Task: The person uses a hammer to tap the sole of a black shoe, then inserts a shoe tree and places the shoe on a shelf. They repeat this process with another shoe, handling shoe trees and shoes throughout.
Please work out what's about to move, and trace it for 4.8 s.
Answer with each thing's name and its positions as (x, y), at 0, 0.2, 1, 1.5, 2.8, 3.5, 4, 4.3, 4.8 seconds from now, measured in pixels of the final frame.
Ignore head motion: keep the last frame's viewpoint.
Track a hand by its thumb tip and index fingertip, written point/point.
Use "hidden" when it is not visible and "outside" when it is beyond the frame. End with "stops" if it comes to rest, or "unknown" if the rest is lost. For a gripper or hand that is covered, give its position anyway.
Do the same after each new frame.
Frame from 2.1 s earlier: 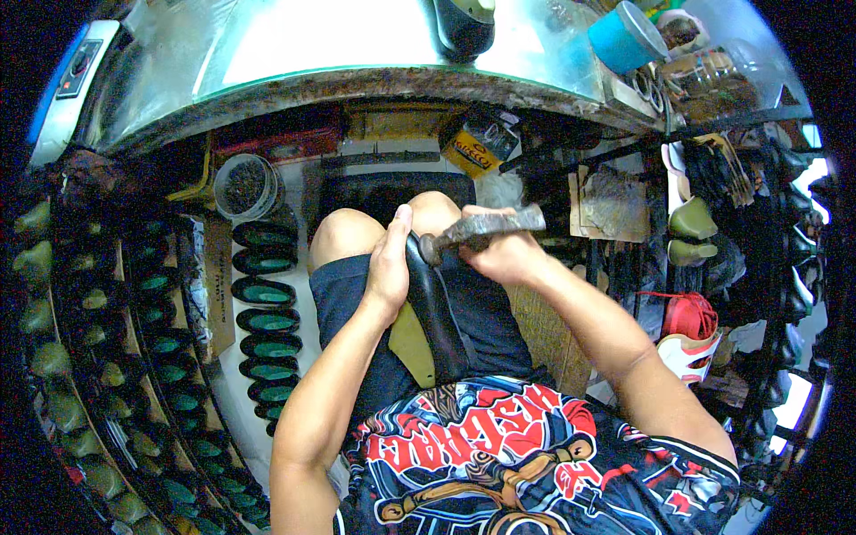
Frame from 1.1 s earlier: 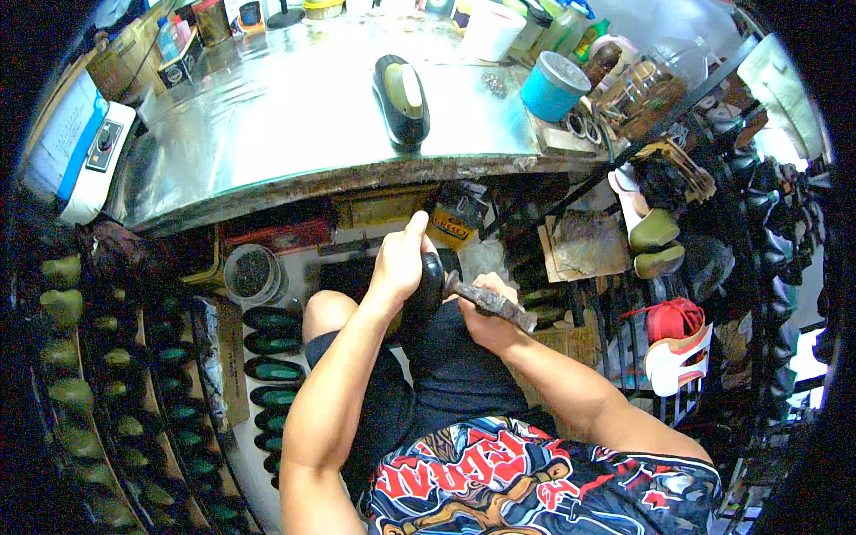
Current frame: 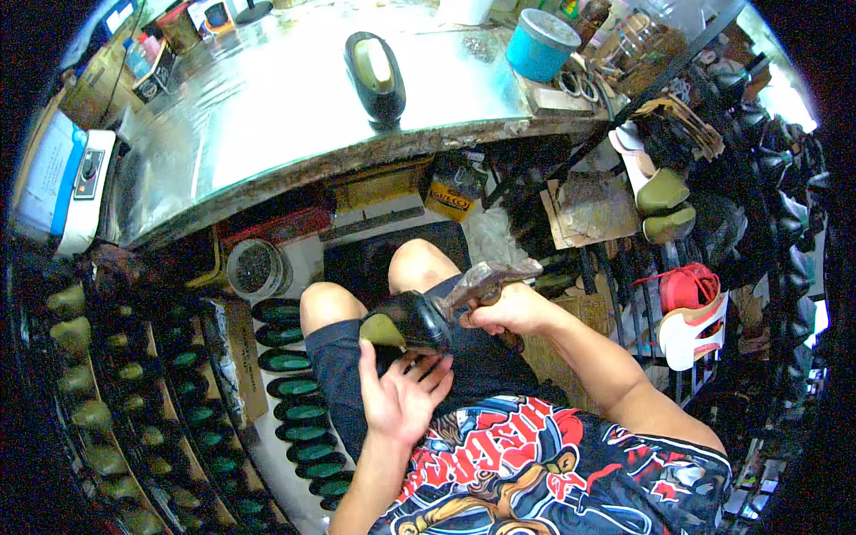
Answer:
metal hammer with wooden handle: (487, 285) (509, 328) (487, 303) (495, 293) (477, 296) (467, 251) (517, 302) (614, 252) (601, 256)
black shoe on olive last: (407, 325) (407, 321) (397, 293) (400, 298) (397, 295) (394, 296) (395, 310) (391, 291) (391, 286)
left hand: (364, 331)/(411, 328) (370, 296)/(409, 293) (371, 277)/(399, 277) (373, 283)/(406, 283) (372, 281)/(407, 280) (374, 279)/(410, 277) (369, 339)/(346, 297) (365, 320)/(339, 296) (354, 311)/(341, 295)
right hand: (466, 322)/(479, 322) (471, 348)/(487, 339) (465, 315)/(475, 305) (469, 308)/(475, 299) (462, 325)/(450, 310) (462, 289)/(472, 286) (506, 330)/(507, 298) (573, 351)/(547, 329) (522, 349)/(496, 310)

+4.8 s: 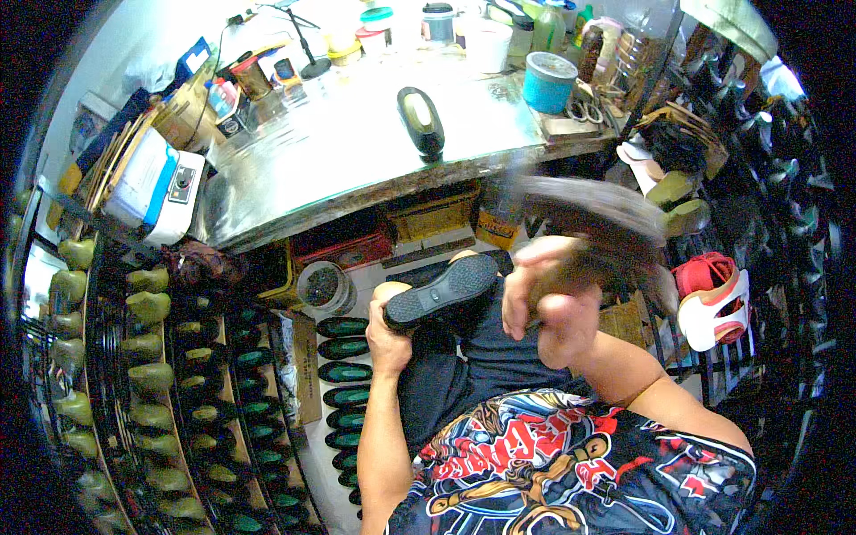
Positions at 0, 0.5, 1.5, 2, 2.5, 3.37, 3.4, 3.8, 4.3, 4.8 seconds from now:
metal hammer with wooden handle: (586, 227) (550, 273) (472, 288) (528, 261) (514, 275) (578, 282) (587, 282) (625, 252) (625, 241) (625, 241)
black shoe on olive last: (441, 293) (440, 291) (431, 298) (432, 304) (426, 307) (441, 332) (444, 337) (492, 353) (353, 143) (367, 118)
left hand: (409, 314)/(398, 298) (412, 315)/(395, 296) (401, 313)/(392, 298) (398, 317)/(391, 307) (389, 327)/(379, 314) (402, 376)/(398, 339) (412, 396)/(411, 354) (478, 386)/(470, 320) (353, 145)/(356, 128) (418, 128)/(375, 130)
right hand: (531, 307)/(509, 277) (463, 322)/(455, 298) (482, 316)/(488, 291) (508, 294)/(505, 270) (516, 299)/(521, 286) (565, 302)/(572, 304) (577, 302)/(586, 299) (620, 261)/(633, 254) (535, 280)/(533, 265) (439, 328)/(446, 324)

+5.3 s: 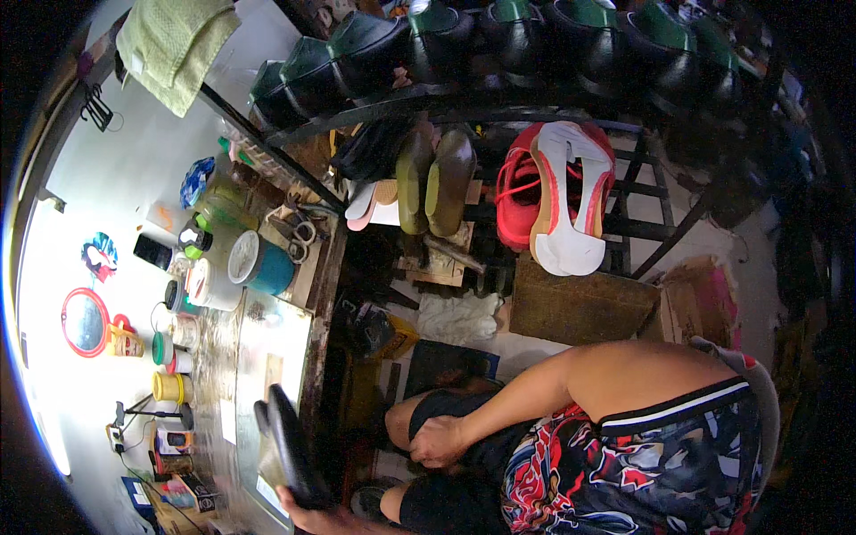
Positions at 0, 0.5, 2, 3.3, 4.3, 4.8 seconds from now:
black shoe on olive last: (270, 441) (321, 457) (214, 361) stops
black shoe on olive last: (296, 448) (357, 479) (223, 334) stops
left hand: (274, 491)/(281, 474) outside/(336, 516) (272, 403)/(270, 401) (450, 500)/(432, 501) (411, 498)/(412, 494) (424, 509)/(420, 507)
right hand: (428, 464)/(428, 457) (431, 460)/(432, 455) (430, 445)/(419, 444) (432, 426)/(426, 425) (434, 440)/(426, 436) (425, 443)/(415, 441)

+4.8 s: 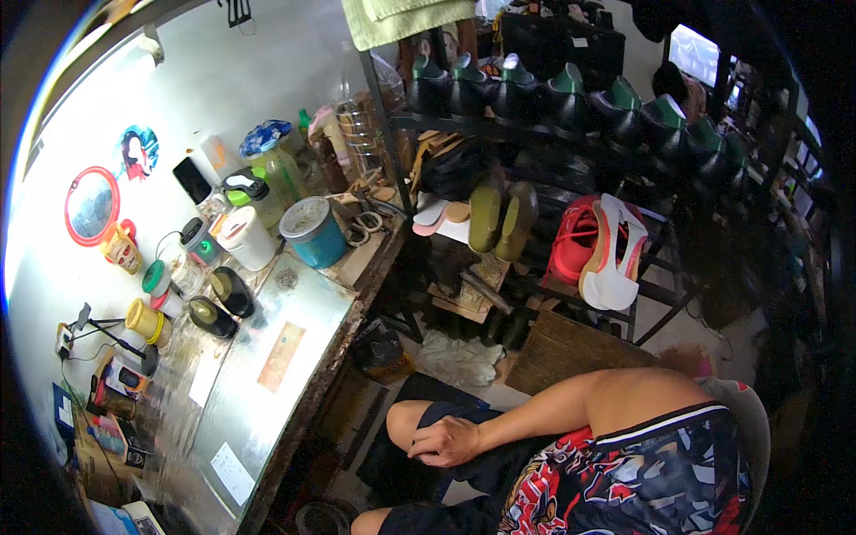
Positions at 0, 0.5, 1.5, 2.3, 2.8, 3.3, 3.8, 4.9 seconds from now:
pair of red and white sneakers: (601, 250) (601, 250) (598, 247) (574, 228) stops
left hand: (399, 532)/(392, 530) outside (416, 476)/(405, 473) (415, 475)/(403, 473) (413, 482)/(406, 482) (402, 489)/(389, 488) (419, 497)/(410, 495) (466, 444)/(461, 438)
right hand: (424, 459)/(414, 456) (432, 468)/(418, 464) (591, 236)/(624, 204) (562, 215)/(599, 182) (448, 431)/(443, 423) (433, 419)/(435, 412) (433, 418)/(436, 412) (442, 392)/(432, 394)

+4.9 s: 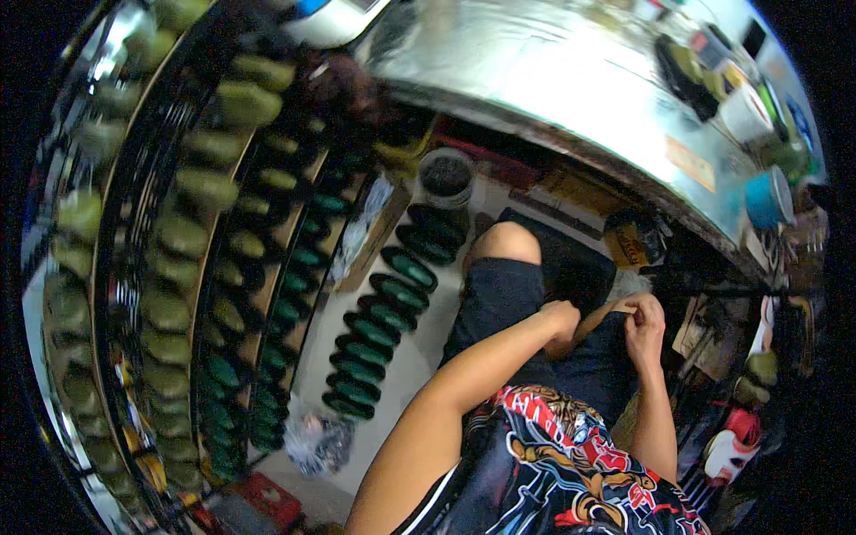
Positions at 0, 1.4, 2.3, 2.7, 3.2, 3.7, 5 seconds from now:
left hand: (564, 336)/(567, 328) (546, 339)/(548, 328) (532, 334)/(530, 322) (530, 327)/(528, 312) (533, 331)/(530, 317) (535, 332)/(539, 320) (456, 266)/(458, 241)
right hand: (631, 316)/(631, 306) (582, 302)/(587, 305) (617, 311)/(620, 306) (615, 306)/(617, 302) (617, 306)/(620, 302) (618, 308)/(621, 304) (612, 299)/(615, 295)

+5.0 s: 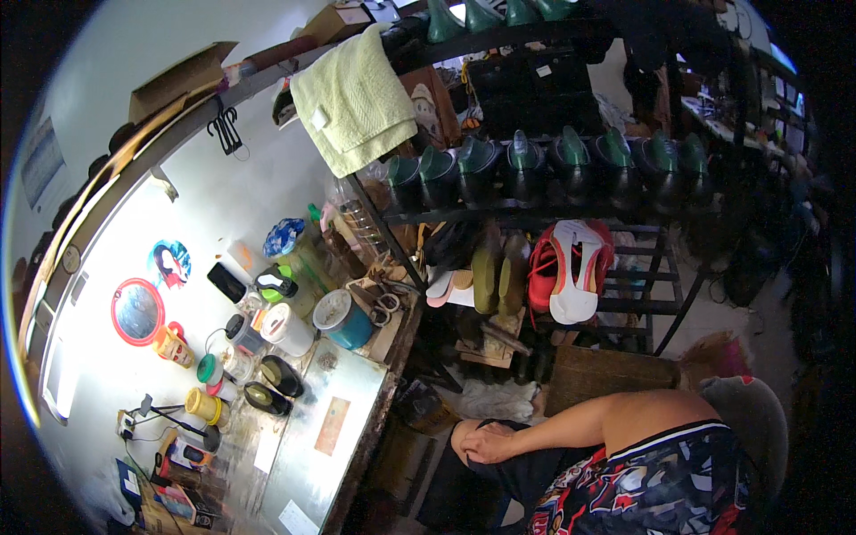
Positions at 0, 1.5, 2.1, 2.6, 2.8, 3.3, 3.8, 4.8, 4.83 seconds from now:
left hand: outside (437, 524)/(435, 526) (435, 525)/(433, 527) (434, 521)/(432, 525) (439, 519)/(439, 524) stops
right hand: (466, 454)/(463, 450) (522, 488)/(519, 487) (512, 497)/(510, 499) (519, 494)/(517, 497) (518, 492)/(517, 493) (521, 488)/(517, 485) (521, 485)/(515, 483) (520, 488)/(512, 490) (520, 487)/(513, 489)

